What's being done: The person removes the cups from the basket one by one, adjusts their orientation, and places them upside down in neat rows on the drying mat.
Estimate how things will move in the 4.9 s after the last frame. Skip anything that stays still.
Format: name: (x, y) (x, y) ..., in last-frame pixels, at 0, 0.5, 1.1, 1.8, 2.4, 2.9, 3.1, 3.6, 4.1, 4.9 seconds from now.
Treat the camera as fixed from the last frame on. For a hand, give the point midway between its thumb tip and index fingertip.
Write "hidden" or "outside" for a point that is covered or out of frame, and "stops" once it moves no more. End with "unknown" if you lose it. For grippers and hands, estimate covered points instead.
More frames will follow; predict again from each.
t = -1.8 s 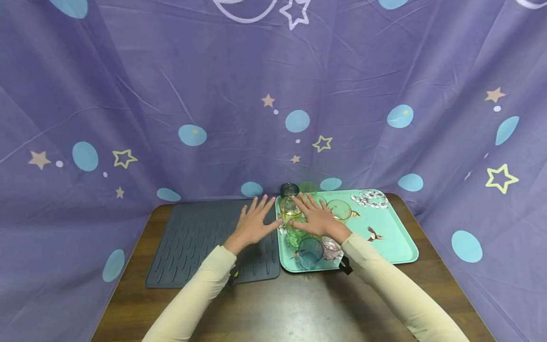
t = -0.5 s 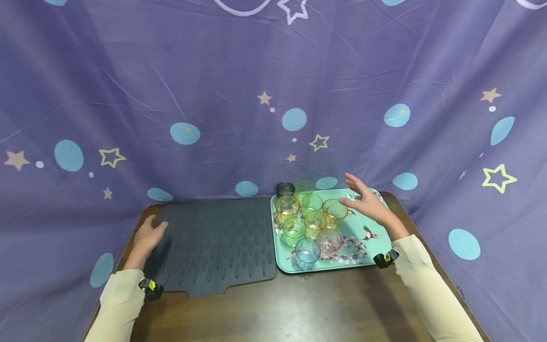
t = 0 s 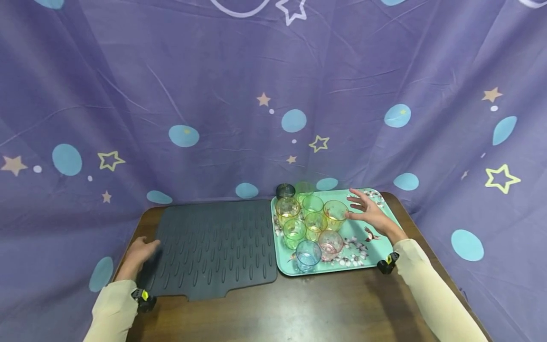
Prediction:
amber yellow transparent cup: (335, 215) (335, 215) (335, 215) (335, 215) (335, 215) (336, 216) (337, 216) (344, 209) (344, 193) (298, 176)
right hand: (342, 201) (338, 211) (335, 215) (336, 216) (332, 216) (333, 218) (336, 217) (341, 206) (339, 188) (292, 175)

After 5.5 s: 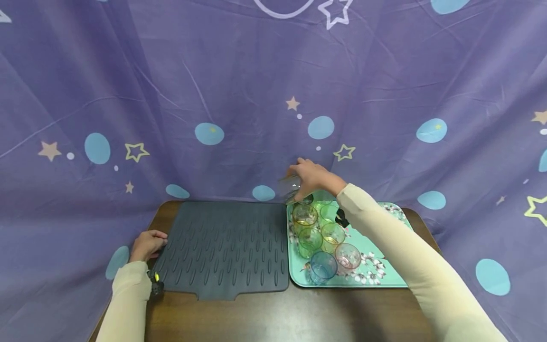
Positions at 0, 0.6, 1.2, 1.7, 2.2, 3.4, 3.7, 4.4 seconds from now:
amber yellow transparent cup: (292, 188) (272, 198) hidden hidden hidden (276, 209) stops
right hand: (284, 189) (267, 198) (268, 207) (269, 211) (265, 209) (320, 197) (346, 213) (347, 251)

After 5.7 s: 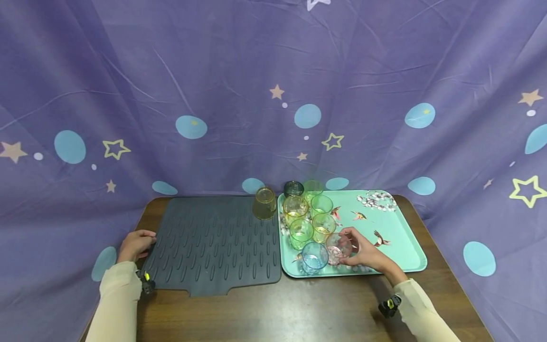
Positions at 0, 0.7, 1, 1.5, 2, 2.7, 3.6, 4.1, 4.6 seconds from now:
pink transparent cup: (338, 248) (355, 236) (361, 224) (354, 211) (333, 194) (286, 185) (244, 188) (241, 208) hidden
right hand: (334, 247) (352, 234) (357, 221) (351, 204) (325, 187) (274, 185) (233, 194) (237, 209) (249, 221)

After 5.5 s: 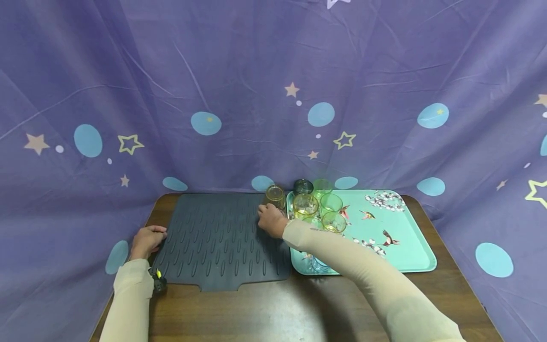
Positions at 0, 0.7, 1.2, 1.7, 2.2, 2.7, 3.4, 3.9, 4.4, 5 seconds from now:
blue transparent cup: (320, 263) (320, 263) (320, 263) (320, 263) (320, 263) (320, 263) (320, 263) (320, 263) (326, 256) (330, 255)
right hand: (262, 227) (262, 226) (271, 204) (316, 194) (337, 212) (339, 235) (327, 254) (320, 255) stops

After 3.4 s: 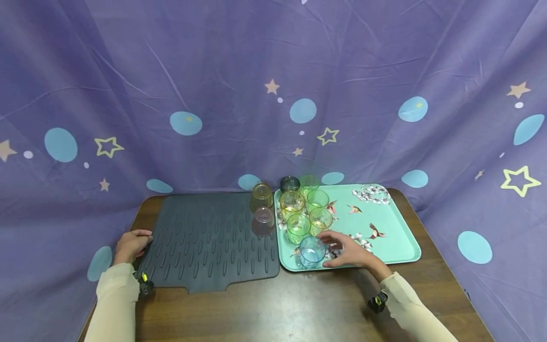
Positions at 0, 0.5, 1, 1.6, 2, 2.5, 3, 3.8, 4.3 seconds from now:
blue transparent cup: (311, 252) (311, 252) (312, 252) (315, 251) (320, 237) (315, 213) (295, 190) (272, 175) (247, 178)
right hand: (314, 250) (307, 252) (305, 252) (308, 250) (312, 235) (308, 208) (293, 188) (263, 178) (239, 179)

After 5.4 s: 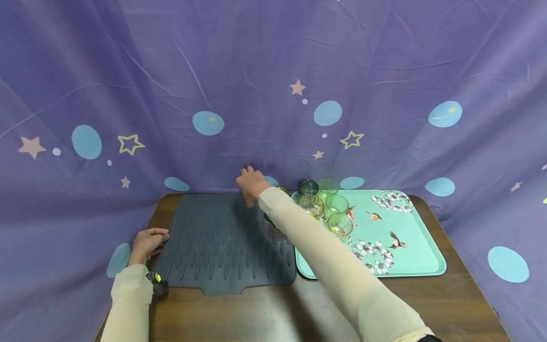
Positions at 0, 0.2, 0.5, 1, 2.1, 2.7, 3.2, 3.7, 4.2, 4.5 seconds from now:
right hand: (241, 195) (242, 196) (243, 198) (245, 204) (248, 192) (291, 172) (339, 179) (349, 208) (342, 224) (340, 227)

